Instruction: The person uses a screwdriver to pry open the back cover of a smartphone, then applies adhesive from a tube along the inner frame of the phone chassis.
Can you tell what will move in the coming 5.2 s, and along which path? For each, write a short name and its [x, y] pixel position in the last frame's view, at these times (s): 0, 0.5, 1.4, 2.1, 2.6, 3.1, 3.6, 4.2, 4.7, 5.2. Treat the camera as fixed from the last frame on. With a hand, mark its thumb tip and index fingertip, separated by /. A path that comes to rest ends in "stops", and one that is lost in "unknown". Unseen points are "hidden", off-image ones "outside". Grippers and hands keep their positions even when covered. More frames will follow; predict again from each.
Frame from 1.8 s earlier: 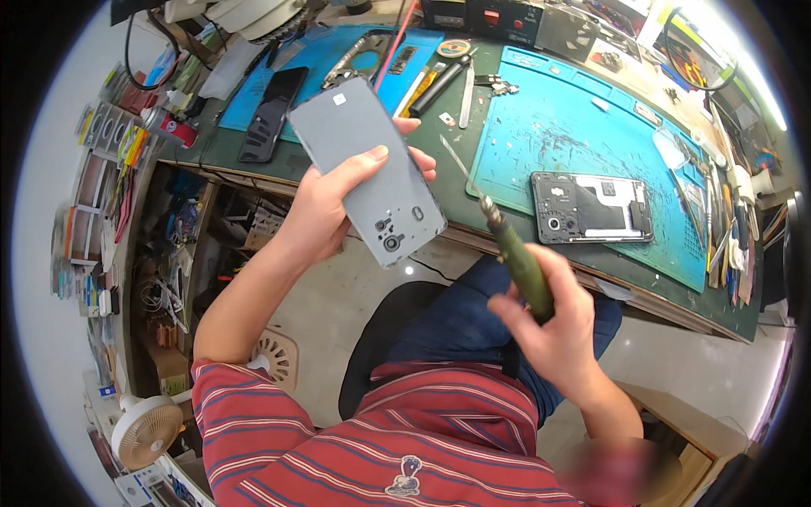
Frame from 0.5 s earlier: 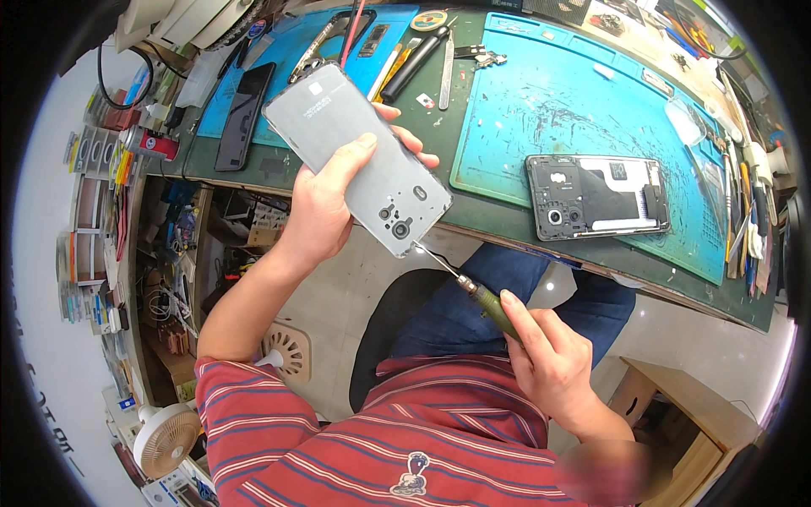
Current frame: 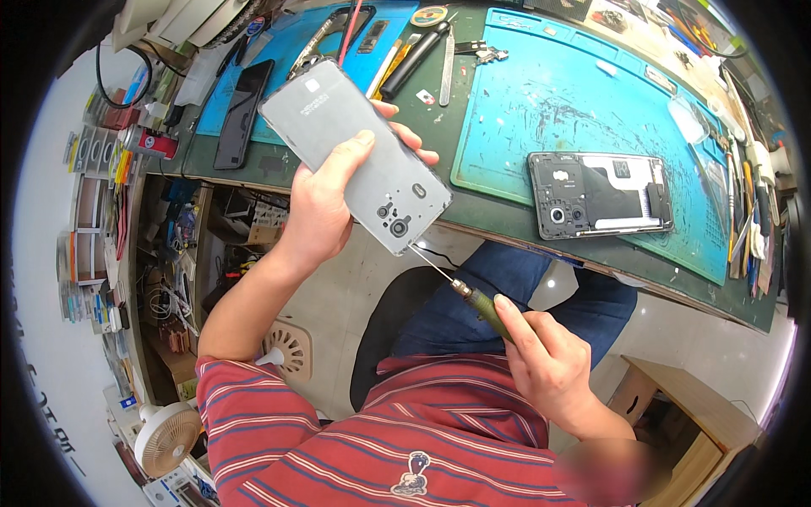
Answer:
dark phone back cover with grey inner side: [355, 157] [354, 156] hidden [352, 156] [354, 155] [399, 157] [437, 156] [437, 156] [437, 156] [294, 137]
green electric screwdriver tool: [493, 316] [491, 312] [485, 316] [488, 309] [483, 317] [533, 310] [521, 317] [522, 362] [510, 364] [540, 356]
right hand: [515, 336]/[495, 300] [512, 334]/[494, 298] [505, 336]/[488, 302] [507, 332]/[488, 299] [504, 337]/[488, 300] [520, 326]/[537, 278] [518, 338]/[522, 295] [530, 388]/[518, 345] [524, 387]/[513, 346] [533, 383]/[545, 319]

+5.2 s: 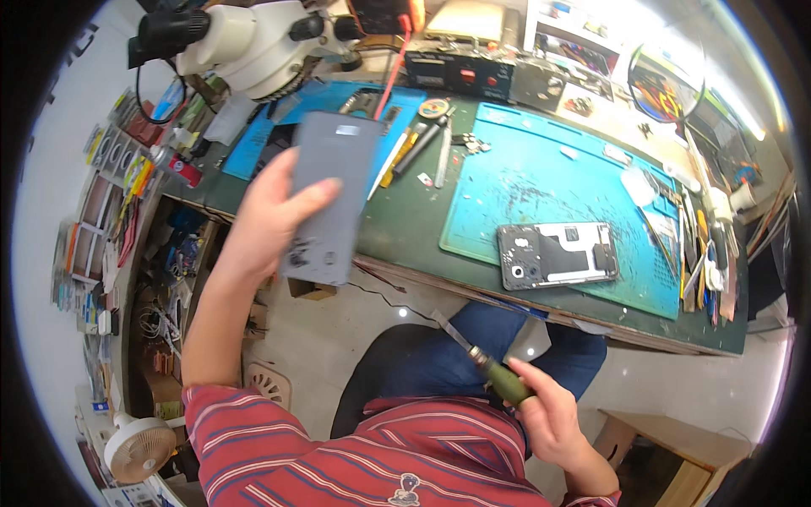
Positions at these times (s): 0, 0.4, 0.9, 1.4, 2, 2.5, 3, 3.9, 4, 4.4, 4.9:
dark phone back cover with grey inner side: [328, 198] [211, 277] [318, 260] [675, 252] [668, 232] stops
green electric screwdriver tool: [507, 383] [301, 168] [308, 157] stops
open black smartphone chassis: [558, 255] [558, 255] [558, 255] [556, 254] [549, 238] stops
white and blue adhesive tube: hidden hidden hidden hidden hidden hidden hidden [633, 380] [630, 389] [628, 364] [635, 294]
small white tube cap: hidden hidden hidden hidden hidden hidden hidden hidden hidden [579, 330] [526, 294]
left hand: [334, 185]/[335, 156] [200, 274]/[203, 253] [312, 287]/[323, 271] [530, 307]/[552, 214] [525, 283]/[559, 232] [547, 312]/[543, 251] [544, 319]/[559, 294] [583, 387]/[598, 355] [578, 391]/[585, 362] [583, 341]/[582, 345] [514, 294]/[513, 287]
right hand: [503, 408]/[510, 354] [300, 181]/[308, 161] [329, 244]/[340, 224] [685, 273]/[682, 254] [703, 180]/[704, 162] [706, 123]/[712, 110] [702, 109]/[705, 94] [648, 380]/[616, 361] [646, 390]/[612, 368] [622, 402]/[613, 355] [662, 305]/[605, 284]

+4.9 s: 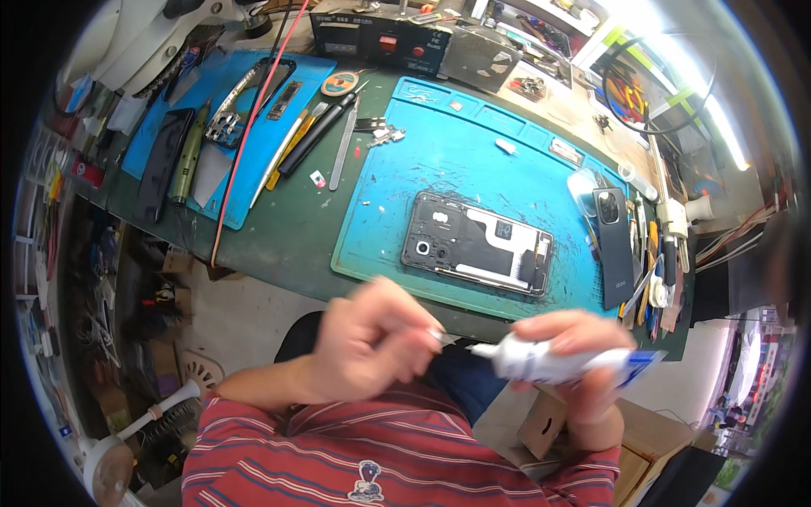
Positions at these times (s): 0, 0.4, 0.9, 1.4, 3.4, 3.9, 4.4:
white and blue adhesive tube: [568, 363] [499, 217] [492, 240] [492, 240] [495, 235] [497, 231] [500, 228]
small white tube cap: [435, 335] [332, 209] [340, 219] [341, 220] [338, 223] hidden hidden
left hand: [420, 335]/[420, 324] [343, 209]/[340, 191] [343, 219]/[341, 203] stops
right hand: [598, 388]/[533, 338] [466, 228]/[454, 207] [458, 265]/[445, 238] [457, 265]/[446, 238] [458, 256]/[450, 226] [460, 250]/[452, 220] [465, 242]/[453, 215]

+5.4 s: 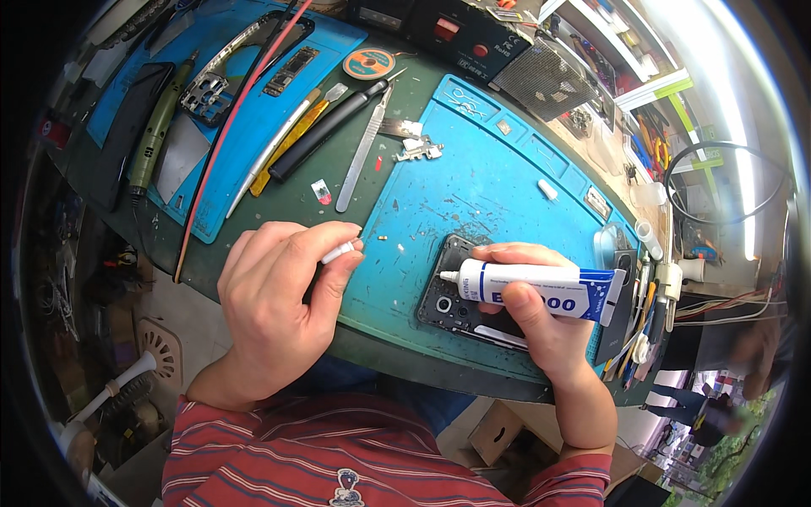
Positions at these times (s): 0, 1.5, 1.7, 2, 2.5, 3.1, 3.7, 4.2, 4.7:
white and blue adhesive tube: [536, 288] [543, 279] [543, 277] [544, 277] [545, 274] [547, 271] [565, 250] [546, 227] [548, 228]
right hand: [501, 293]/[487, 253] [509, 283]/[497, 238] [510, 279]/[498, 235] [513, 277]/[502, 230] [508, 276]/[504, 230] [511, 271]/[508, 226] [552, 236]/[528, 214] [517, 220]/[508, 204] [519, 221]/[507, 212]

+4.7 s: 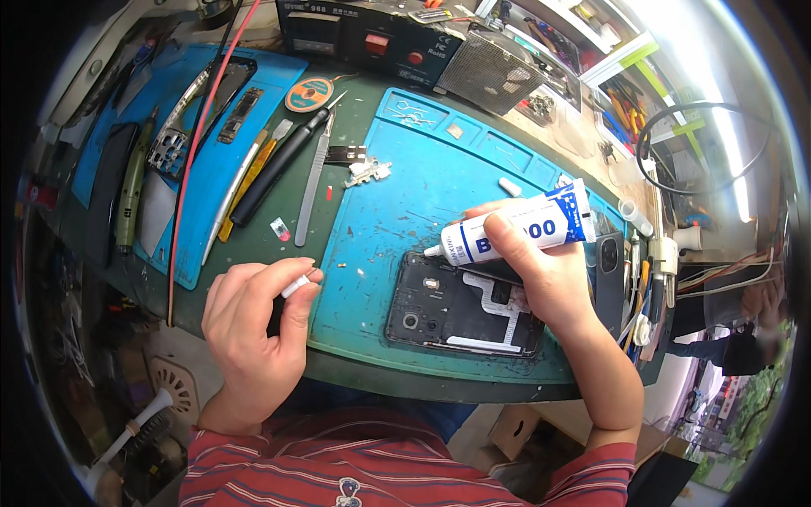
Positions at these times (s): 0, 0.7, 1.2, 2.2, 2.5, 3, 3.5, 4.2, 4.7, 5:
white and blue adhesive tube: [513, 227] [520, 230] [524, 232] [534, 237] [540, 239] [548, 242] [555, 246] [567, 252] [573, 257] [578, 259]
small white tube cap: [295, 286] [292, 284] [290, 283] [287, 282] [287, 281] [285, 278] [282, 277] [277, 274] [270, 271] [270, 268]
left hand: [314, 283]/[307, 262] [304, 280]/[301, 261] [308, 277]/[301, 260] [303, 276]/[298, 258] [303, 275]/[296, 257] [299, 274]/[294, 259] [296, 272]/[291, 257] [290, 267]/[286, 255] [280, 264]/[278, 252] [280, 263]/[277, 248]
right hand: [479, 226]/[470, 217] [487, 227]/[477, 216] [493, 231]/[484, 217] [509, 229]/[493, 226] [510, 238]/[501, 229] [520, 241]/[511, 232] [527, 243]/[520, 234] [543, 249]/[533, 242] [553, 252]/[542, 245] [556, 256]/[551, 247]

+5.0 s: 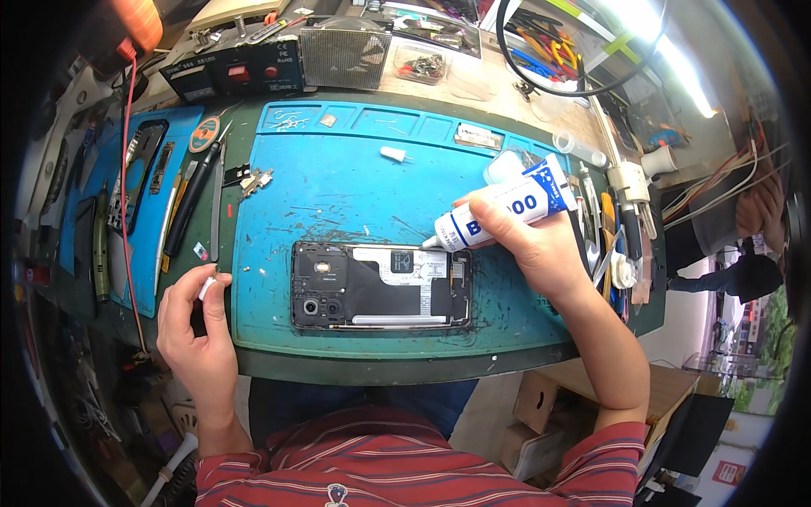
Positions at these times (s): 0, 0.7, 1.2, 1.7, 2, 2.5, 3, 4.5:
white and blue adhesive tube: [501, 207] [516, 211] [528, 213] [535, 215] [540, 216] [545, 221] [545, 230] [544, 259]
right hand: [468, 209]/[469, 202] [490, 207]/[477, 204] [499, 211]/[490, 205] [503, 214]/[501, 207] [510, 216]/[507, 208] [515, 219]/[509, 215] [518, 228]/[511, 223] [516, 260]/[508, 252]

